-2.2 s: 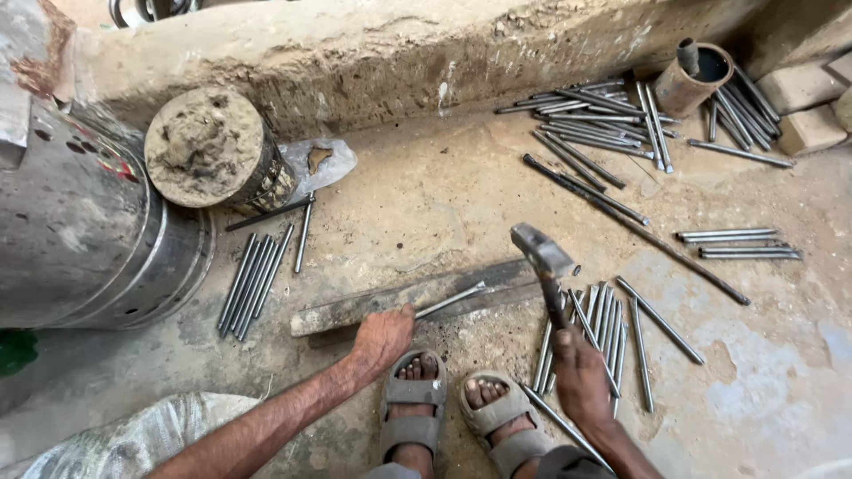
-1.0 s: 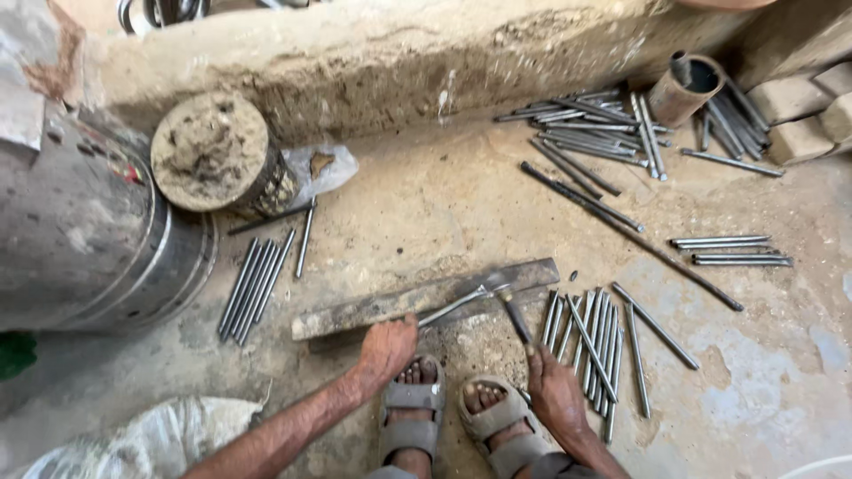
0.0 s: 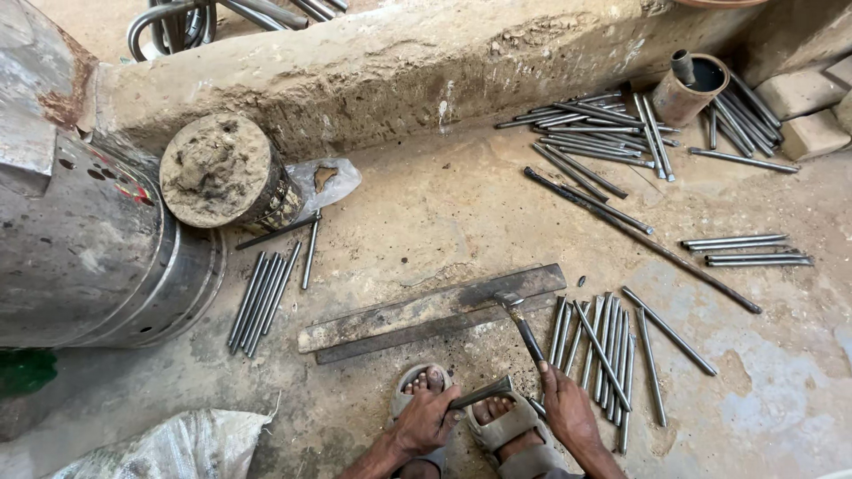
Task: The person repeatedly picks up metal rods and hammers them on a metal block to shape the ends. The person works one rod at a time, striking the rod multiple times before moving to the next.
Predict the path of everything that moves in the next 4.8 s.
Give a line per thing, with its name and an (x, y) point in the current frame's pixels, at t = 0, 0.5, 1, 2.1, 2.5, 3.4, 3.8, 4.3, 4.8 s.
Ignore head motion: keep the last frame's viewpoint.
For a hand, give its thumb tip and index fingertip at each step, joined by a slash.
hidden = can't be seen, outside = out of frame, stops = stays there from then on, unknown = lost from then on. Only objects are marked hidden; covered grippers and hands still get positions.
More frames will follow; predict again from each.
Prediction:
hammer with dark handle: (524, 333) (524, 334) (526, 333) (573, 323) (574, 315) (550, 326) (542, 316) (557, 307) (602, 324)
steel rod with flattened tip: (469, 398) (466, 398) (464, 344) (461, 326) (462, 323) (460, 323) (462, 318) (463, 321) (468, 323)
left hand: (462, 411)/(455, 409) (461, 411)/(455, 405) (448, 358)/(456, 376) (441, 341)/(439, 342) (438, 346)/(437, 352) (442, 347)/(432, 336) (441, 346)/(432, 337) (442, 348)/(433, 341) (449, 350)/(440, 348)
right hand: (548, 364)/(551, 365) (545, 366)/(547, 368) (547, 368)/(550, 371) (580, 368)/(565, 384) (591, 370)/(571, 384) (571, 373)/(560, 395) (572, 358)/(567, 378) (575, 354)/(568, 381) (608, 369)/(586, 387)

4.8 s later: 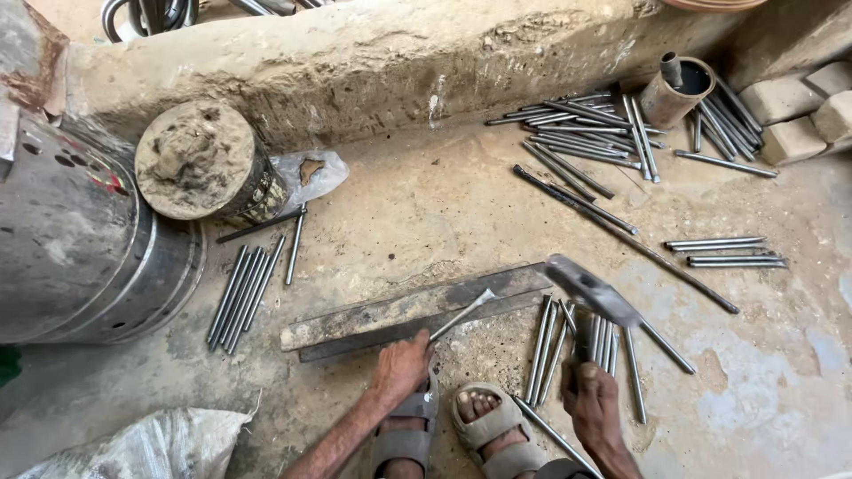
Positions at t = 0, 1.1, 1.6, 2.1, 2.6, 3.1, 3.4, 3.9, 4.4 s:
hammer with dark handle: (586, 323) (588, 340) (575, 350) (567, 356) (558, 349) (505, 329) (501, 326) (496, 331) (497, 332)
steel rod: (265, 282) (265, 282) (281, 276) (418, 295) (404, 326) (417, 315) stops
left hand: (435, 348)/(425, 345) (259, 295)/(231, 283) (279, 305)/(286, 314) (382, 334)/(388, 334) (442, 330)/(440, 330) (451, 304)/(453, 307) (453, 300)/(460, 313) (442, 331)/(428, 318) (398, 322)/(389, 304)
right hand: (591, 368)/(569, 385) (446, 371)/(455, 401) (476, 367)/(478, 398) (567, 377)/(552, 402) (569, 390)/(551, 412) (527, 373)/(521, 395) (520, 362)/(520, 392) (513, 365)/(516, 377) (515, 365)/(517, 381)

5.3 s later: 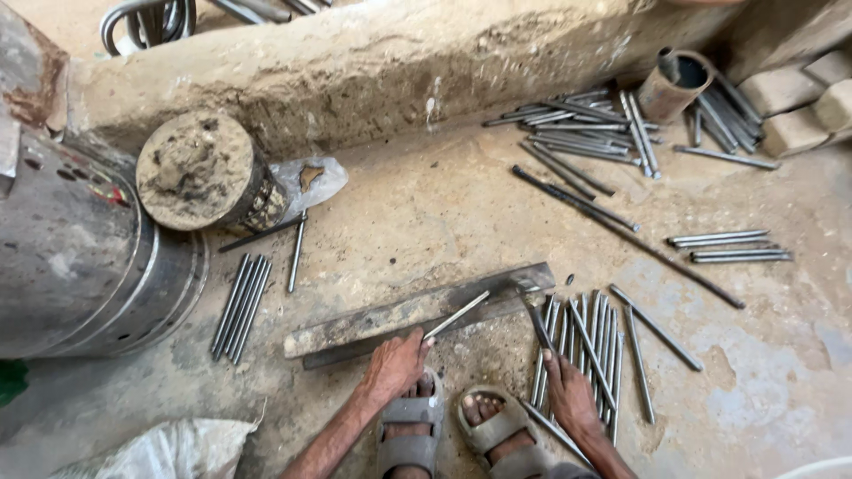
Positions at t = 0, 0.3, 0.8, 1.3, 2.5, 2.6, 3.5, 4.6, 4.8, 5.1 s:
hammer with dark handle: (535, 319) (591, 297) (679, 309) (625, 282) (555, 271) (613, 262) (548, 294) (539, 304) (598, 297) (531, 311)
right hand: (553, 355)/(551, 364) (589, 353)/(569, 352) (637, 349)/(612, 342) (624, 342)/(596, 352) (577, 323)/(566, 351) (620, 340)/(588, 353) (571, 336)/(568, 360) (562, 355)/(553, 383) (603, 369)/(579, 384) (555, 352)/(548, 373)

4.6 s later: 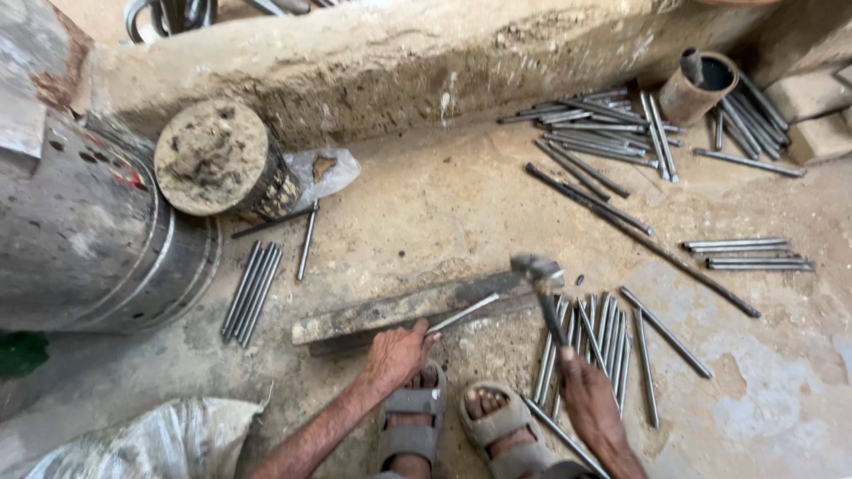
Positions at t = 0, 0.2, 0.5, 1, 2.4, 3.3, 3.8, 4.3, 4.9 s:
hammer with dark handle: (547, 305) (607, 300) (539, 311) (529, 306) (552, 296) (521, 316) (544, 312) (540, 319) (524, 325)
steel rod: (454, 318) (454, 320) (453, 325) (451, 310) (454, 309) (447, 314) (450, 344) (440, 372) (442, 314)
left hand: (433, 340)/(419, 334) (434, 339)/(419, 337) (433, 343)/(418, 339) (429, 331)/(415, 326) (422, 327)/(420, 322) (415, 332)/(412, 327) (436, 352)/(423, 351) (438, 370)/(425, 372) (427, 334)/(410, 330)
right hand: (568, 357)/(558, 385) (608, 373)/(583, 387) (561, 354)/(553, 374) (550, 350)/(542, 372) (563, 343)/(551, 357) (543, 344)/(543, 372) (562, 349)/(558, 381) (557, 354)/(554, 366) (548, 362)/(540, 385)

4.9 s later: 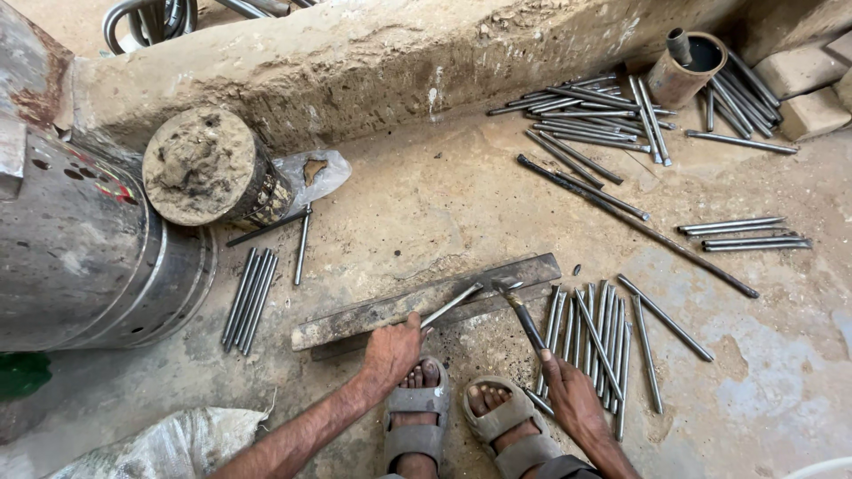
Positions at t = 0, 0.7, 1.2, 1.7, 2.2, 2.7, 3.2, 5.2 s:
hammer with dark handle: (523, 318) (547, 306) (532, 302) (531, 301) (541, 298) (541, 304) (530, 315) hidden
steel rod: (441, 311) (444, 311) (452, 313) (453, 316) (450, 313) (449, 314) (425, 338) (464, 334)
left hand: (426, 332)/(409, 329) (420, 333)/(411, 329) (423, 336)/(417, 333) (424, 339)/(418, 338) (420, 344)/(416, 327) (422, 336)/(417, 333) (422, 354)/(426, 351) (461, 340)/(451, 340)
right hand: (548, 355)/(542, 377) (560, 345)/(546, 331) (558, 351)/(550, 351) (562, 350)/(557, 374) (568, 340)/(569, 367) (567, 343)/(559, 371) (552, 346)/(547, 383) unknown

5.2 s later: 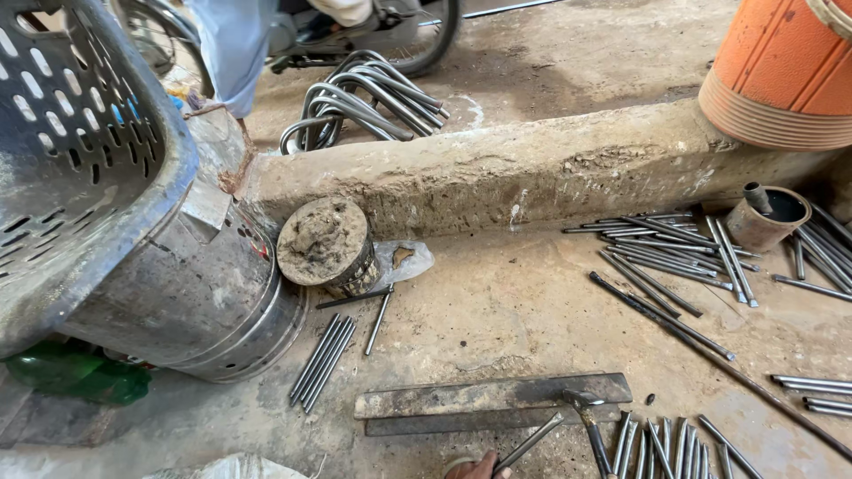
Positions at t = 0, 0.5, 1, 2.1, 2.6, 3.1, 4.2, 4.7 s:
hammer with dark handle: hidden hidden (594, 438) (621, 455) (604, 453) (648, 446) (602, 454) (591, 443)
steel rod: (520, 450) (520, 463) (525, 470) (529, 447) (531, 447) (534, 448) (520, 435) (518, 434)
left hand: (517, 455)/(505, 453) (517, 460)/(505, 456) (516, 465)/(504, 460) (510, 470)/(501, 460) (516, 469)/(504, 466) (511, 472)/(501, 469) (493, 461)/(485, 462) (484, 462)/(484, 459)

